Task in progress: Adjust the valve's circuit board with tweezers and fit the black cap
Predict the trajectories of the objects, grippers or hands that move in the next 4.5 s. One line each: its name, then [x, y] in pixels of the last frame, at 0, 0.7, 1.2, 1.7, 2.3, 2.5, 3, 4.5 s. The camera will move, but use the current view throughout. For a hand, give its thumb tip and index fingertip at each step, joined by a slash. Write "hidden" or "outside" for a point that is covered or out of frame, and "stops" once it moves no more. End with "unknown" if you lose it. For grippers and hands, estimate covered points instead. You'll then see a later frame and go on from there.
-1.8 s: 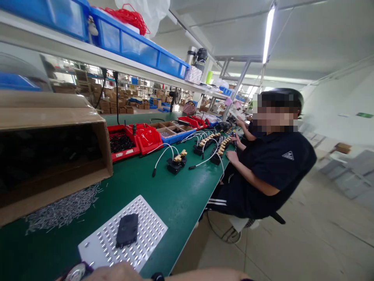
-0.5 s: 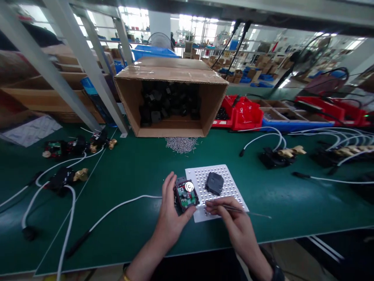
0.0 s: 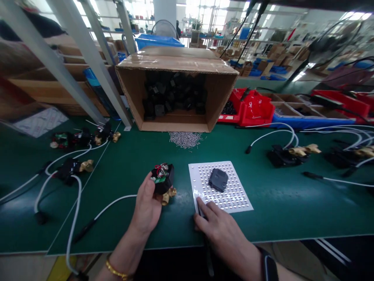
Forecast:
black valve unit with circuit board and white cable: [163, 180] [199, 234] [202, 234] [200, 233] [185, 198] stops
metal tweezers: [206, 238] [243, 206] [242, 213] [242, 213] [242, 204] [222, 195] [216, 194] [215, 195]
left hand: [153, 179]/[158, 171] [210, 265]/[214, 228] [212, 254]/[219, 217] [210, 257]/[214, 230] [196, 227]/[180, 184] [200, 218]/[181, 184] [199, 217]/[179, 185] [195, 215]/[178, 184]
right hand: [201, 220]/[194, 216] [225, 199]/[225, 201] [224, 206]/[222, 211] [223, 207]/[224, 209] [231, 199]/[229, 200] [218, 190]/[215, 193] [208, 191]/[208, 193] [204, 193]/[204, 193]

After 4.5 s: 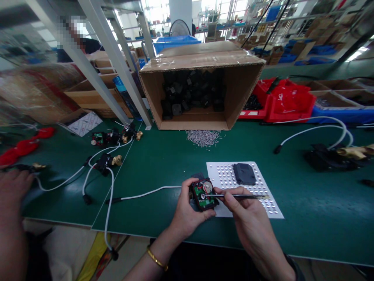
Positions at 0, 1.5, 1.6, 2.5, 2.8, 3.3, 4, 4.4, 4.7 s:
black valve unit with circuit board and white cable: [203, 194] [201, 189] [199, 189] [217, 200] [214, 199] [213, 195] [210, 196] [192, 193] [192, 197]
metal tweezers: [237, 196] [333, 189] hidden hidden hidden [228, 172] [221, 186] [217, 196] [213, 198]
black plastic cap: [244, 174] [244, 174] [244, 174] [230, 192] [221, 192] [227, 188] [216, 194] [200, 193] [195, 198]
left hand: [215, 214]/[197, 182] [203, 199]/[203, 188] [202, 200]/[201, 189] [223, 214]/[214, 186] [226, 211]/[212, 183] [226, 211]/[212, 182] [220, 208]/[211, 180] [192, 206]/[189, 173] [190, 183]/[193, 179]
right hand: [225, 192]/[225, 193] [320, 180]/[300, 178] unknown

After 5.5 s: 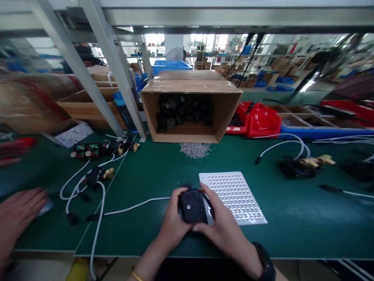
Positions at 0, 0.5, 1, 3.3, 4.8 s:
black valve unit with circuit board and white cable: [191, 206] [188, 204] [186, 203] [184, 202] [187, 203]
metal tweezers: [209, 205] [226, 187] [259, 201] [230, 212] [221, 216]
black plastic cap: [192, 206] [213, 194] [229, 190] stops
right hand: [195, 223]/[196, 187] [214, 213]/[217, 179] [272, 191]/[246, 198] [218, 208]/[216, 206] [201, 212]/[200, 211]

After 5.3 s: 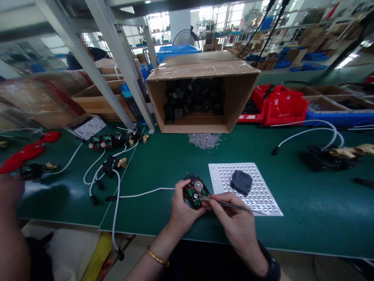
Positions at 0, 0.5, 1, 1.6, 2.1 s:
black valve unit with circuit board and white cable: [196, 192] [196, 191] [197, 190] [205, 194] [202, 194]
metal tweezers: [230, 205] [286, 173] [252, 172] [221, 172] [205, 179]
black plastic cap: [241, 182] [241, 182] [237, 180] [219, 183] [205, 191]
left hand: [206, 205]/[190, 182] [206, 203]/[190, 180] [204, 202]/[189, 177] [218, 209]/[202, 181] [214, 201]/[200, 180]
right hand: [210, 200]/[210, 200] [274, 169]/[269, 181] [228, 179]/[239, 171] [218, 178]/[212, 173] [204, 191]/[200, 177]

